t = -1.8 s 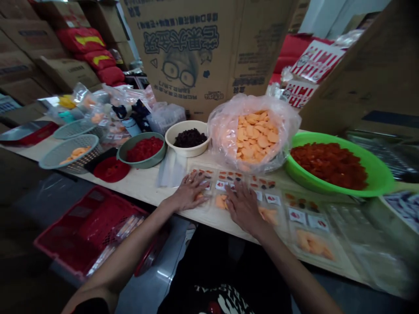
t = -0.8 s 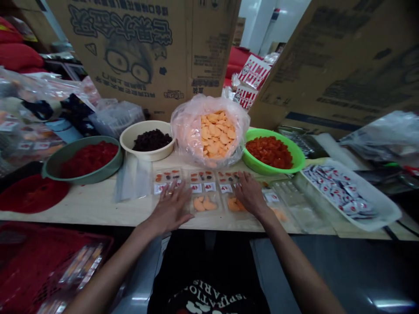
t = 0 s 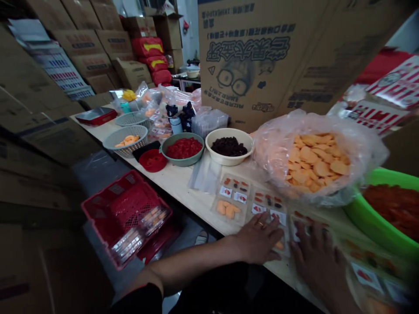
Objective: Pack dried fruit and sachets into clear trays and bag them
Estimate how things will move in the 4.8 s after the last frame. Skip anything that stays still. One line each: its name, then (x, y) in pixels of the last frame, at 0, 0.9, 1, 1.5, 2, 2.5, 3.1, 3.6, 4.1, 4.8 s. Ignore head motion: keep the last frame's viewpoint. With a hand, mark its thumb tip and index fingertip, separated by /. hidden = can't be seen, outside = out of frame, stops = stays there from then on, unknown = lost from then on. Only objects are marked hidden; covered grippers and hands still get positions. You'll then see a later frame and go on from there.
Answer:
clear tray of dried fruit and sachets: (232, 199) (232, 199) (232, 199) (232, 199) (232, 199) (229, 207) (256, 215) (240, 297) (261, 289) (246, 243)
clear plastic bag: hidden hidden hidden (208, 177) (207, 175) (207, 178) (210, 177) (228, 200) (243, 204) (236, 195)
left hand: (284, 261)/(285, 233) (201, 192)/(206, 190) (201, 191)/(203, 191) (207, 177)/(205, 179) (194, 180)/(198, 178) (193, 186)/(200, 181) (195, 190)/(202, 193) (211, 188)/(221, 182) (230, 200)/(246, 195) (214, 222)/(234, 216)
right hand: (294, 242)/(298, 221) (241, 207)/(238, 192) (230, 207)/(229, 192) (225, 189)/(220, 173) (217, 179)/(211, 180) (240, 209)/(243, 198) (258, 200)/(257, 192) (235, 255)/(214, 236) (254, 247)/(240, 237) (248, 219)/(247, 203)

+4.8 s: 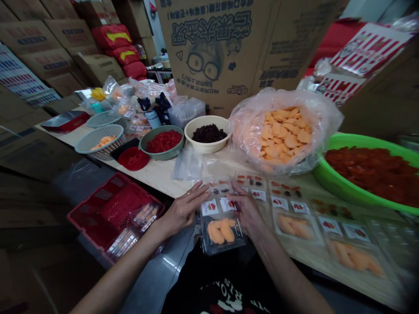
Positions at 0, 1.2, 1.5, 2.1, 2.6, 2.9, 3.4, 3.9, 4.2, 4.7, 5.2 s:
clear tray of dried fruit and sachets: (219, 216) (191, 189) (188, 190) (200, 188) (202, 182) (200, 179) (174, 182) hidden (101, 200) hidden hidden
clear plastic bag: (211, 176) (206, 184) (204, 188) (211, 189) (212, 182) (213, 179) (206, 183) (129, 215) (110, 196) hidden hidden
left hand: (194, 205)/(210, 195) (201, 197)/(195, 189) (195, 178)/(192, 180) (204, 193)/(198, 177) (209, 209)/(208, 192) (209, 204)/(208, 190) (202, 198)/(202, 201) (139, 216)/(146, 201) (100, 201)/(105, 201) unknown
right hand: (226, 196)/(226, 183) (216, 205)/(224, 193) (214, 205)/(220, 199) (215, 217)/(211, 196) (214, 197)/(211, 193) (214, 193)/(211, 190) (208, 203)/(203, 203) (160, 209)/(153, 207) (203, 207)/(197, 202) (255, 211)/(250, 208) (237, 201)/(234, 188)

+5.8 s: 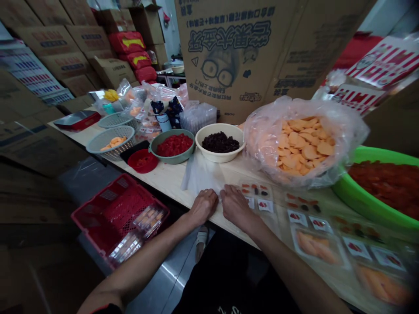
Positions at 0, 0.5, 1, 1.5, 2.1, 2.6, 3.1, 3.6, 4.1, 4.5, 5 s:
clear tray of dried fruit and sachets: (258, 206) (258, 206) (258, 206) (258, 206) (258, 206) (263, 209) (269, 212) (276, 307) (263, 284) (267, 269) (260, 249)
clear plastic bag: (206, 179) (202, 165) (205, 168) (206, 170) (210, 172) (221, 188) (224, 187) (237, 195) (234, 207) (238, 212) (241, 209)
left hand: (217, 199)/(216, 201) (207, 179)/(210, 177) (214, 182)/(215, 184) (203, 180)/(205, 183) (200, 180)/(208, 174) (231, 218)/(242, 202) (214, 199)/(223, 182) (229, 211)/(243, 197) (223, 209)/(245, 198) (225, 216)/(249, 205) (219, 212)/(250, 200)
right hand: (227, 202)/(219, 194) (221, 168)/(214, 160) (221, 185)/(216, 181) (228, 182)/(223, 181) (232, 174)/(228, 170) unknown

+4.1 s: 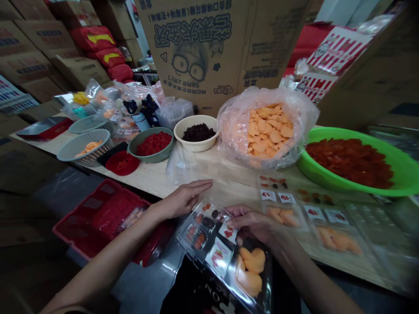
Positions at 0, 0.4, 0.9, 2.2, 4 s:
clear tray of dried fruit and sachets: (226, 251) (233, 240) (230, 225) (219, 189) (221, 173)
clear plastic bag: (209, 194) (213, 197) (217, 194) (220, 185) (221, 173)
left hand: (199, 197)/(216, 184) (201, 203)/(220, 190) (197, 201)/(221, 185) (220, 217)/(217, 197) (182, 177)/(181, 179)
right hand: (230, 223)/(220, 223) (237, 220)/(230, 216) (234, 207)/(230, 190) (216, 188)/(215, 183) (281, 200)/(285, 195)

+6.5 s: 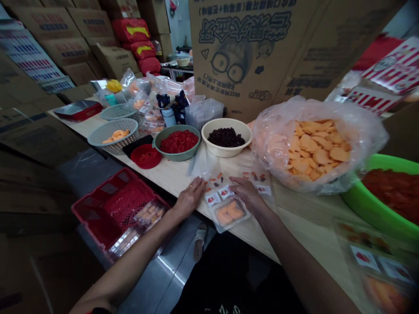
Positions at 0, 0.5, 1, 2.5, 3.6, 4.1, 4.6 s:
clear plastic bag: (211, 172) (209, 175) (211, 172) (216, 184) (219, 199) (216, 199) (216, 194)
left hand: (197, 192)/(205, 181) (192, 188)/(201, 177) (190, 185)/(201, 172) (193, 190)/(205, 179) (229, 236)/(218, 198) (224, 231)/(217, 215) (221, 222)/(214, 213)
right hand: (229, 189)/(227, 180) (222, 190)/(223, 188) (223, 185)/(220, 177) (221, 181)/(221, 169) (229, 189)/(230, 183) (210, 183)/(208, 180) (212, 179)/(209, 176)

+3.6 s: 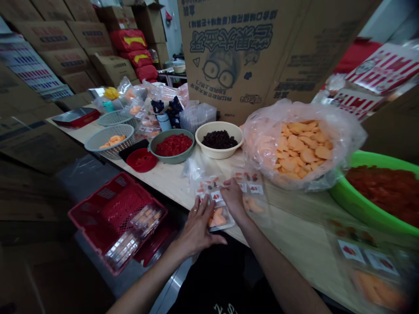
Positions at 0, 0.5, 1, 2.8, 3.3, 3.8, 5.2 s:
clear tray of dried fruit and sachets: (215, 203) (212, 202) (212, 197) (269, 198) stops
clear tray of dried fruit and sachets: (367, 263) (367, 263) (367, 263) (359, 261) hidden hidden (213, 203)
clear plastic bag: (213, 199) (211, 199) (211, 194) (269, 198) stops
left hand: (222, 234)/(211, 198) (217, 229)/(210, 214) (214, 221)/(207, 212) (333, 287)/(342, 264) (312, 274)/(316, 274) (199, 184)/(197, 187) (184, 183)/(196, 174)
right hand: (222, 189)/(223, 183) (204, 184)/(203, 181) (206, 179)/(204, 177) (395, 270)/(386, 263) unknown

